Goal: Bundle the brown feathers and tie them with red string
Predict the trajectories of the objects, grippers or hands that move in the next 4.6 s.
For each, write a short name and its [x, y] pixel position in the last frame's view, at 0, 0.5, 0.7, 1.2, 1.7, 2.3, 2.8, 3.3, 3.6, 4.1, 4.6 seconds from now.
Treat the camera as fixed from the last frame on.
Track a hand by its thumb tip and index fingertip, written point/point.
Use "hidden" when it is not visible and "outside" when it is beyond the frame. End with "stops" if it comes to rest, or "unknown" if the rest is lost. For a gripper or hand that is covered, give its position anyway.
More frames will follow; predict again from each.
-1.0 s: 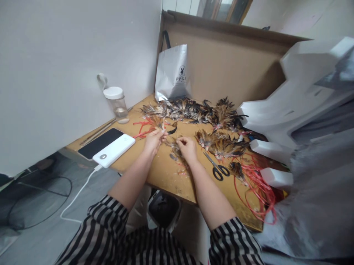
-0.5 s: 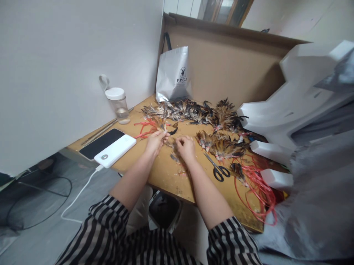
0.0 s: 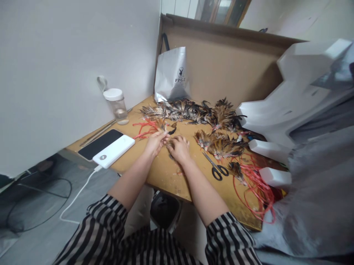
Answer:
small bunch of brown feathers: [164, 128] [167, 128] [170, 130] [174, 133] [175, 132] [176, 132] [175, 133] [170, 130] [170, 130] [169, 129] [169, 127]
single brown feather: [170, 142] [183, 138] [182, 138] [183, 136] [178, 134] [179, 132] hidden hidden hidden hidden hidden
single brown feather: hidden hidden hidden hidden hidden hidden hidden [182, 144] [183, 142] [178, 140] [173, 136]
left hand: [168, 133]/[168, 133] [171, 135]/[171, 135] [174, 139]/[175, 139] [177, 142]/[177, 143] [177, 141]/[178, 142] [177, 143]/[178, 144] [177, 142]/[177, 144] [175, 139]/[175, 140] [174, 139]/[175, 140] [172, 137]/[174, 136] [172, 136]/[174, 136]
right hand: [169, 146]/[169, 142] [185, 134]/[186, 136] [187, 135]/[188, 137] [186, 136]/[186, 135] [180, 137]/[179, 139] [181, 138]/[180, 140] [182, 138]/[181, 139] [184, 145]/[187, 150] [186, 144]/[186, 146] [182, 141]/[181, 143] [178, 137]/[177, 143]

